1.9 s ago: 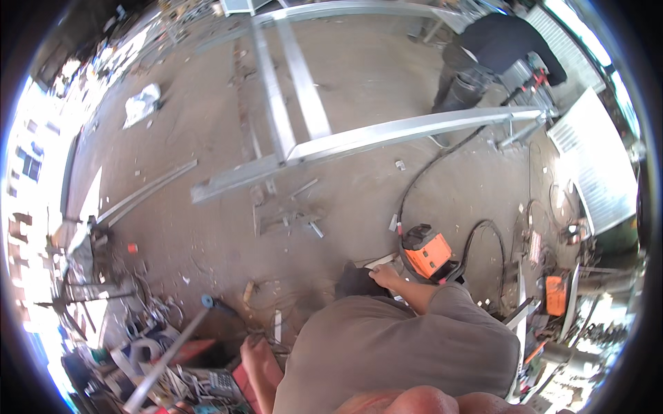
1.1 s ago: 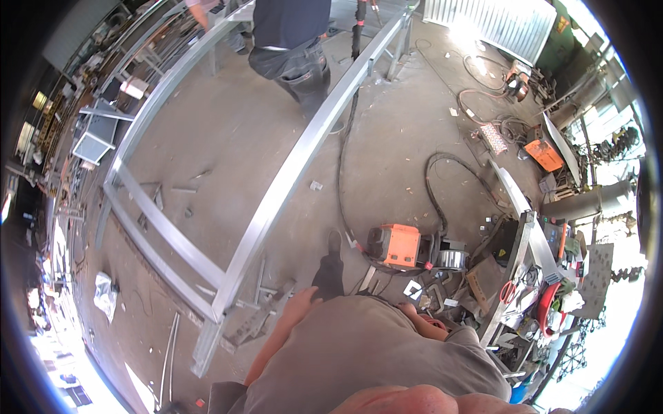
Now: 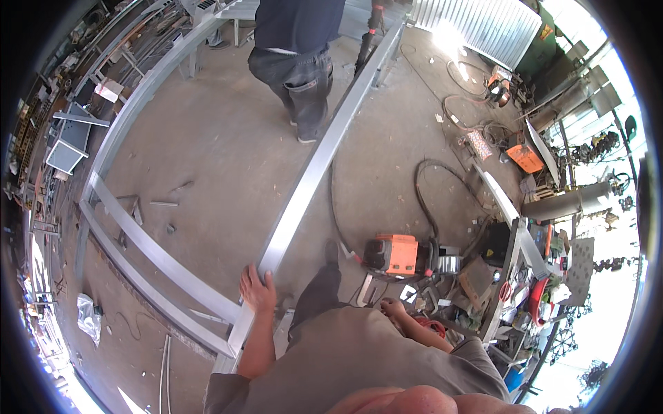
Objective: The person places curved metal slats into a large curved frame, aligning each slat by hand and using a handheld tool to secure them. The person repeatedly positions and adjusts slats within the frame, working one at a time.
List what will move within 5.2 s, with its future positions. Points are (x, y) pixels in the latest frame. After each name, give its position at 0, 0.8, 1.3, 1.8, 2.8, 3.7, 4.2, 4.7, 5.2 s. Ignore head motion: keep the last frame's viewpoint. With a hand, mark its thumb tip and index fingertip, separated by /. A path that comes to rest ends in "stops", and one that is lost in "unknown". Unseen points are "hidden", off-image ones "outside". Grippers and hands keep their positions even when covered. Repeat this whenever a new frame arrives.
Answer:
left hand: (267, 274)/(251, 264) (269, 264)/(251, 255) (266, 262)/(252, 254) (261, 261)/(246, 255) (413, 226)/(407, 226) (447, 178)/(439, 176) (460, 162)/(450, 160) (465, 159)/(455, 157) (465, 158)/(455, 156)
right hand: (381, 302)/(380, 302) (369, 336)/(372, 334) (372, 322)/(373, 321) (410, 323)/(407, 324) (471, 288)/(466, 288) (529, 220)/(524, 222) (532, 222)/(534, 226) stops

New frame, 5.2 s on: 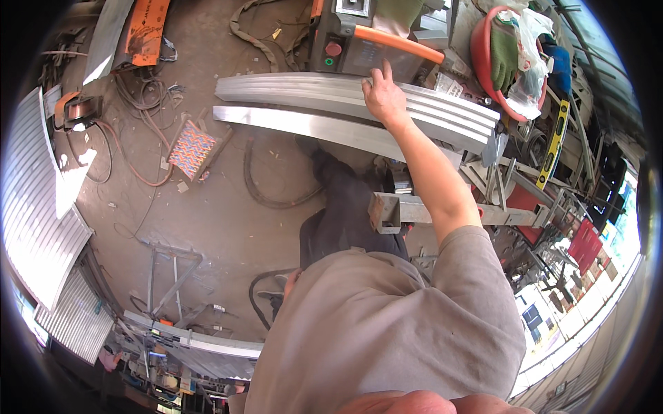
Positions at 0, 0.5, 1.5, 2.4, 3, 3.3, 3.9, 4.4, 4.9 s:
left hand: (305, 274)/(300, 270) (307, 276)/(301, 270) (308, 276)/(302, 268) (307, 276)/(300, 268) (306, 273)/(301, 266) (306, 271)/(301, 263) (317, 270)/(311, 262) (329, 259)/(326, 255) (323, 276)/(327, 270)
right hand: (365, 81)/(374, 74) (363, 75)/(378, 72) (356, 86)/(369, 87) (362, 78)/(374, 82) (374, 69)/(384, 77) (375, 66)/(384, 75) (319, 180)/(319, 178) (296, 211)/(305, 205) (248, 262)/(251, 254)

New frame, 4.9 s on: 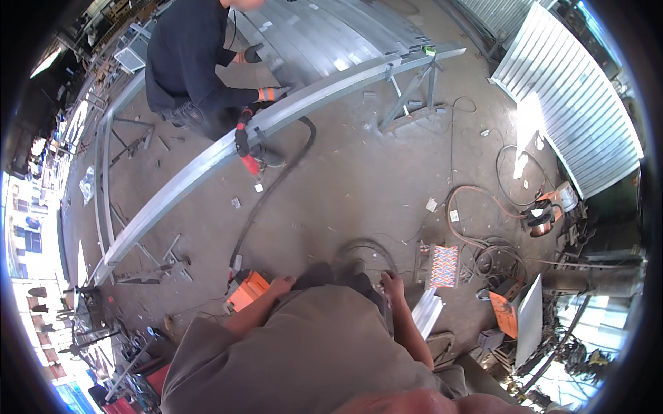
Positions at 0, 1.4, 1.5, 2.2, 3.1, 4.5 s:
red and black welding torch: (245, 151) (245, 149) (245, 150) (254, 155) hidden (255, 137)
left hand: (296, 279)/(292, 276) (248, 147)/(235, 144) (248, 148)/(235, 145) (247, 151)/(237, 146) (258, 135)/(249, 128) (254, 139)/(254, 119)
right hand: (383, 273)/(381, 272) (329, 128)/(332, 131) (329, 124)/(332, 126) (323, 90)/(323, 91) (305, 136)/(309, 138) (258, 210)/(257, 213)

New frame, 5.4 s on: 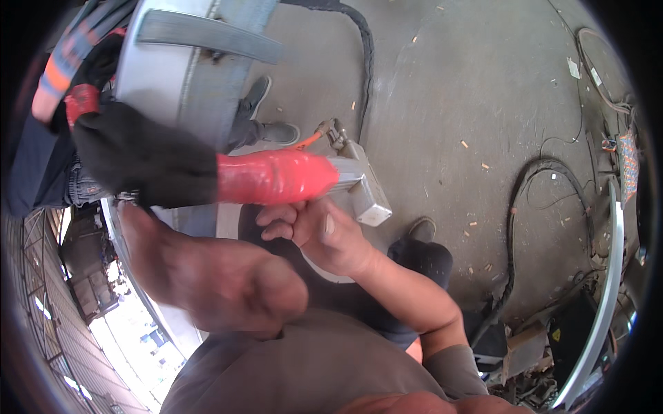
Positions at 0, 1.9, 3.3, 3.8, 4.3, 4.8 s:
flat silver metal slat with a dark smudge: outside outside outside outside outside (98, 38)
left hand: (255, 247)/(189, 214) (224, 253)/(219, 236) (239, 187)/(242, 181) (236, 192)/(235, 180) (130, 122)/(127, 98) (130, 68)/(136, 33)
right hand: (328, 220)/(271, 186) (268, 229)/(265, 215) (251, 220)/(261, 212) (198, 163)/(204, 157) (185, 113)/(224, 113) (208, 51)/(230, 39)

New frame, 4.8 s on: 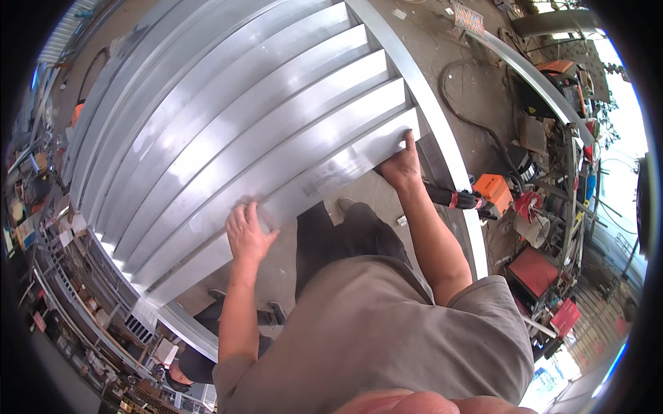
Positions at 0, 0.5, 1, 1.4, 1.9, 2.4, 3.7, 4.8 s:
flat silver metal slat with a dark smudge: (288, 202) (298, 202) (300, 202) (297, 199) (296, 195) (294, 195) (265, 216) (254, 206)
left hand: (274, 231)/(253, 204) (273, 236)/(258, 201) (271, 233)/(260, 200) (268, 228)/(259, 196) (267, 225)/(257, 191) (267, 225)/(256, 190) (276, 221)/(264, 190) (275, 216)/(259, 184)
right hand: (408, 131)/(386, 129) (408, 133)/(390, 129) (409, 132)/(391, 130) (407, 127)/(389, 126) (406, 124)/(388, 123) (404, 125)/(388, 123) (404, 145)/(408, 140) (450, 162)/(441, 165)

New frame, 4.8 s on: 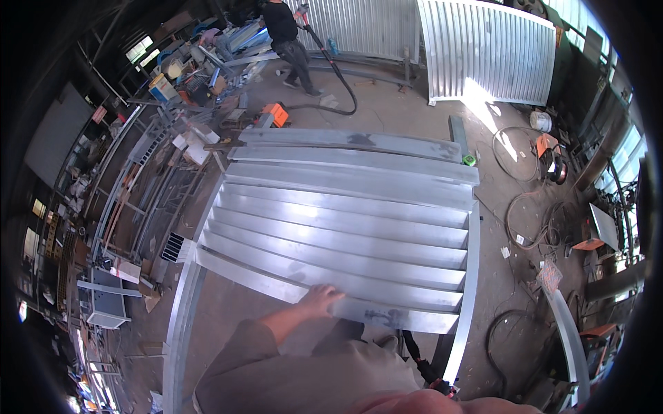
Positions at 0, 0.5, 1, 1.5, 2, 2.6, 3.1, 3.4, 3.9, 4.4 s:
right hand: (452, 376)/(445, 376) (460, 390)/(452, 388) (456, 385)/(446, 386) stops

